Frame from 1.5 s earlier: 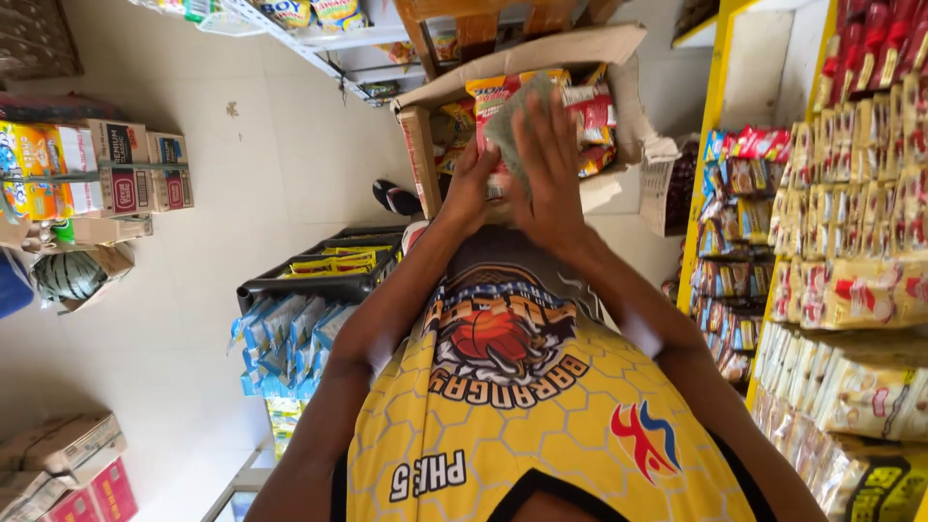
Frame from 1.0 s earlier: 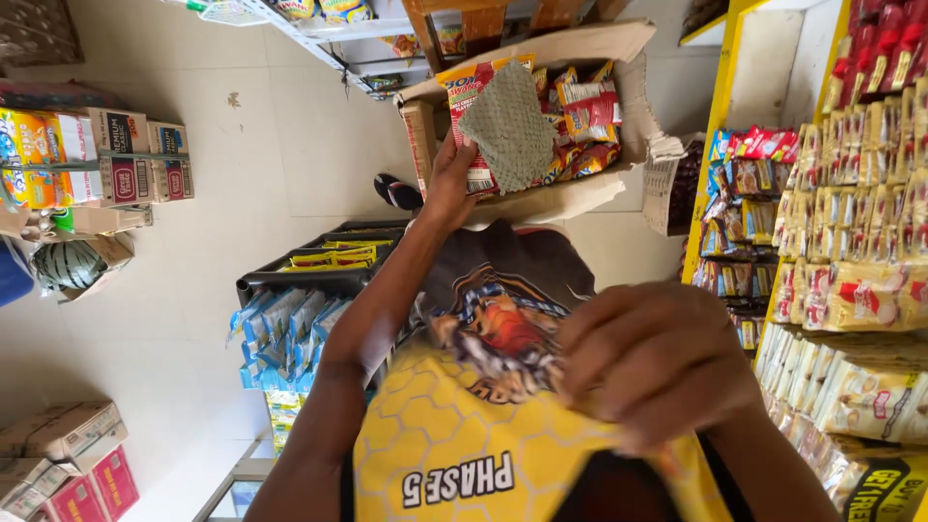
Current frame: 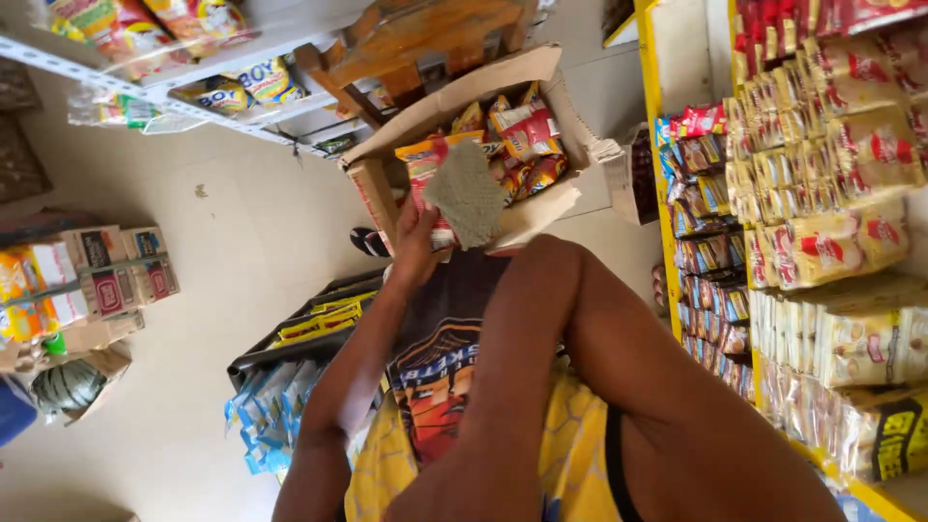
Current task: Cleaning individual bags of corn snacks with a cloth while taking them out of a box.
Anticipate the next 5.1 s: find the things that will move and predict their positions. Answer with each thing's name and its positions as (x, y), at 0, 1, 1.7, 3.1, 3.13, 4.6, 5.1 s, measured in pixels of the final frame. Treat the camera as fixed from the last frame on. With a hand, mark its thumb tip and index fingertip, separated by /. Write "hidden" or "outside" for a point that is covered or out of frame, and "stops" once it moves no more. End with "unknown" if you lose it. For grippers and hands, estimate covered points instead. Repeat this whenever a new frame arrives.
red and yellow Boy Bawang corn snack bag: (435, 181) (451, 192) (467, 189) (456, 186) stops
gray-green cleaning cloth: (465, 193) (466, 186) (491, 166) (473, 174) (472, 174) (486, 164) (496, 158)
left hand: (432, 208)/(425, 185) (455, 218)/(456, 192) (463, 203)/(457, 173) (461, 215)/(431, 176) (461, 215)/(431, 176) (456, 208)/(426, 176) (458, 200)/(438, 167)
right hand: outside (453, 228)/(440, 187) (486, 169)/(496, 121) (475, 172)/(473, 136) (475, 173)/(472, 138) (487, 157)/(485, 133) (489, 156)/(504, 124)

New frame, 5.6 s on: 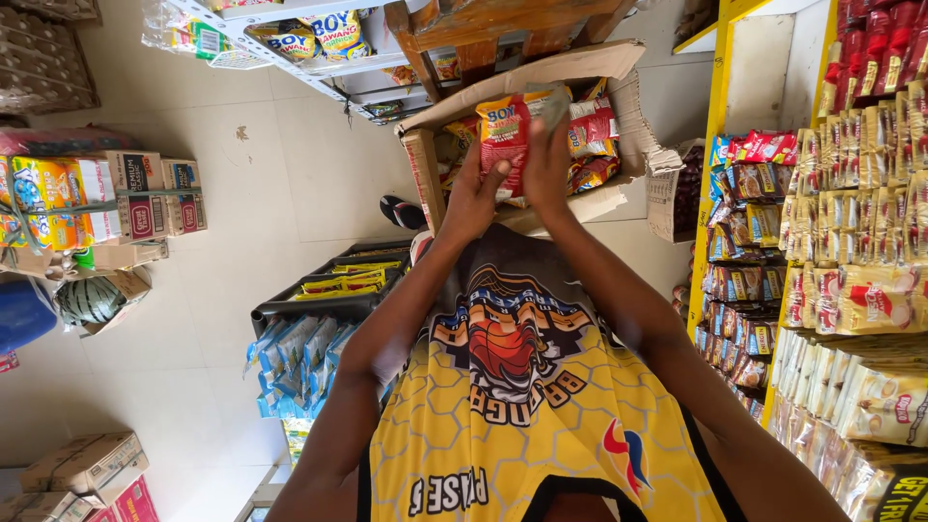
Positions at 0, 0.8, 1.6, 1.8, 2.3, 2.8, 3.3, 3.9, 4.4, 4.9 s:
red and yellow Boy Bawang corn snack bag: (508, 142) (489, 130) (511, 150) (507, 146) (518, 150) (528, 149) (509, 156) (502, 152) (504, 161) (516, 161)
gray-green cleaning cloth: (550, 119) (518, 137) (546, 139) (544, 142) (555, 145) (567, 150) (556, 153) (517, 142) (515, 152) (562, 139)
left hand: (505, 163)/(494, 127) (489, 154)/(473, 117) (507, 166)/(494, 127) (503, 157)/(489, 122) (510, 162)/(503, 130) (501, 154)/(486, 131) (513, 162)/(507, 134) (487, 171)/(502, 140) (519, 209)/(518, 153) (516, 216)/(511, 152)
right hand: (537, 129)/(562, 95) (531, 143)/(531, 106) (549, 109)/(555, 97) (553, 114)/(544, 108) (559, 113)/(555, 108) (592, 114)/(568, 116) (582, 142)/(586, 118) (513, 160)/(520, 105) (501, 170)/(517, 117) (583, 119)/(572, 104)

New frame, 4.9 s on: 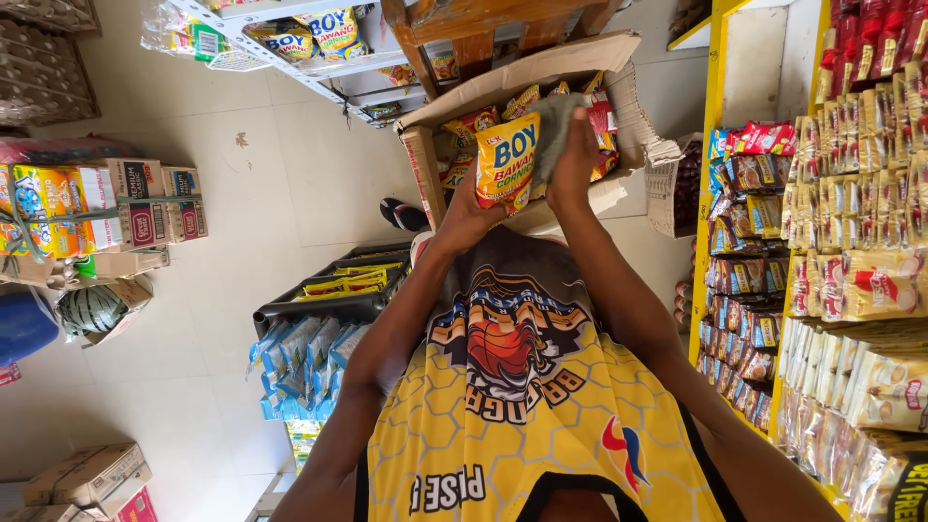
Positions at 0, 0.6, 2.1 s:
red and yellow Boy Bawang corn snack bag: (509, 160) (495, 151) (449, 138)
gray-green cleaning cloth: (554, 136) (515, 163) (506, 166)
left hand: (512, 214)/(504, 151) (502, 190)/(487, 121) (420, 131)/(462, 130)
right hand: (575, 115)/(563, 101) (534, 145)/(529, 108) (487, 198)/(467, 179)

